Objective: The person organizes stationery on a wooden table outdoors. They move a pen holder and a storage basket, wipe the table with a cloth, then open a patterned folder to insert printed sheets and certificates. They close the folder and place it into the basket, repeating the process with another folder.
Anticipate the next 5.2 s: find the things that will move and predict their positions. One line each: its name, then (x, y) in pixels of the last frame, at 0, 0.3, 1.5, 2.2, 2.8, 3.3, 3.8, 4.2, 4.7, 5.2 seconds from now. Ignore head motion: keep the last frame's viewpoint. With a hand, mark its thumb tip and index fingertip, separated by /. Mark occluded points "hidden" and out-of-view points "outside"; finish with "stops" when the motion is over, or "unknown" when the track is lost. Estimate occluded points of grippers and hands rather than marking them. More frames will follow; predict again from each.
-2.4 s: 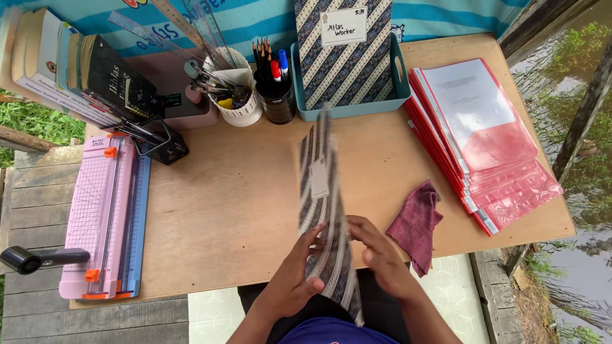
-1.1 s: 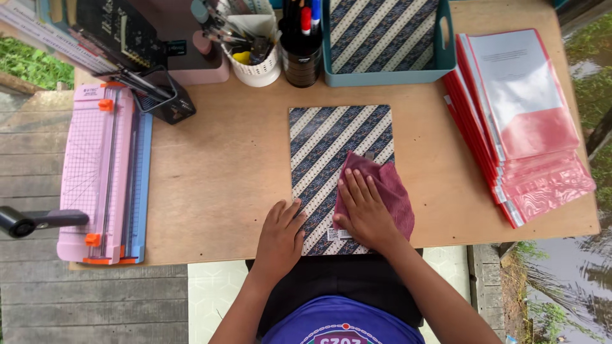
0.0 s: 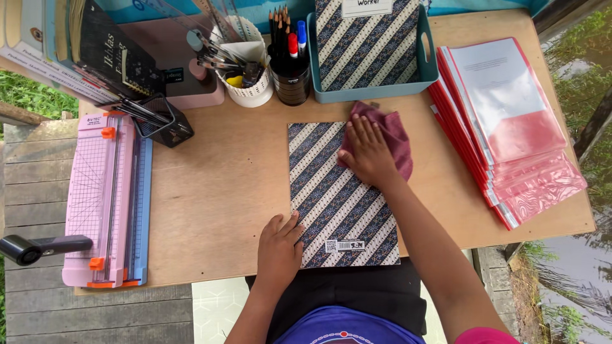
striped batik folder: (342, 194) (344, 196) (361, 200) (341, 210) (358, 231) (352, 238) (314, 214) (314, 218) (304, 223) (305, 224)
maroon cloth: (382, 143) (376, 176) (466, 234) stops
stack of colorful certificates: hidden hidden hidden hidden hidden (359, 230) (359, 230) (359, 230) (348, 227) (339, 232)
left hand: (300, 244)/(301, 226) (294, 237)/(301, 220) (306, 261)/(304, 245) (245, 229)/(265, 212) (351, 292)/(336, 276) (285, 275)/(277, 281) (200, 270)/(190, 270) (225, 268)/(204, 259) (312, 258)/(291, 238) (296, 244)/(289, 238)
right hand: (340, 151)/(351, 121) (327, 191)/(339, 155) (339, 275)/(345, 225) (342, 275)/(326, 245) (399, 245)/(347, 220) (381, 229)/(365, 215) (396, 221)/(402, 197) (403, 221)/(399, 202) (387, 233)/(376, 219) (381, 249)/(364, 233)

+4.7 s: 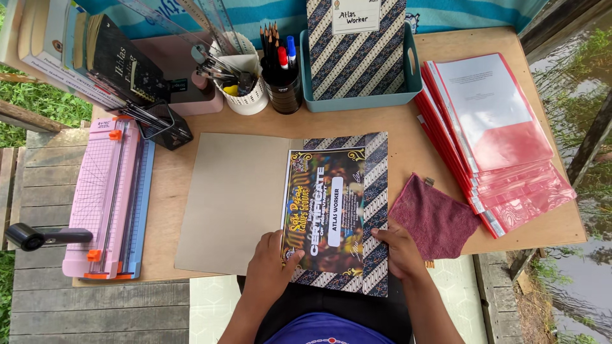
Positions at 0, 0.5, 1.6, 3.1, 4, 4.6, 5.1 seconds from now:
stack of colorful certificates: (325, 212) (322, 223) (233, 165) (333, 191) (326, 190) (321, 192) (332, 183)
left hand: (300, 252)/(281, 233) (287, 240)/(282, 236) (239, 234)/(237, 226) (268, 228)/(255, 198) (276, 233)/(276, 234) (267, 233)/(276, 236) (267, 233)/(274, 225)
right hand: (373, 231)/(364, 217) (366, 245)/(352, 231) (375, 214)/(392, 189) (381, 217)/(384, 211) (371, 214)/(381, 198) (367, 215)/(377, 198) (373, 212)/(381, 194)

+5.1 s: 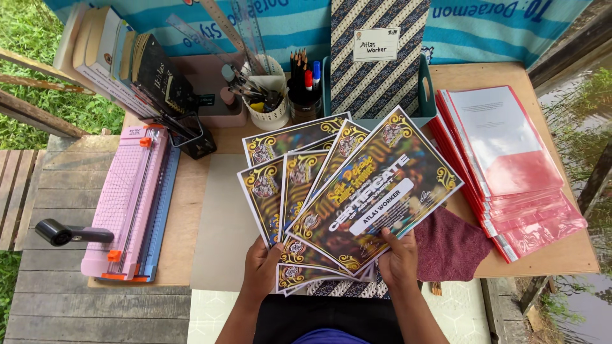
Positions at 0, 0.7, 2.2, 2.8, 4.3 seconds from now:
stack of colorful certificates: (350, 199) (350, 281) (330, 218) (326, 219) (318, 199)
left hand: (280, 245)/(287, 238) (274, 242)/(282, 238) (285, 252)/(267, 223) (279, 230)/(278, 221) (277, 227)/(278, 215)
right hand: (384, 230)/(392, 213) (383, 231)/(385, 217) (371, 244)/(378, 216) (362, 228)/(364, 215) (354, 226)/(352, 217)

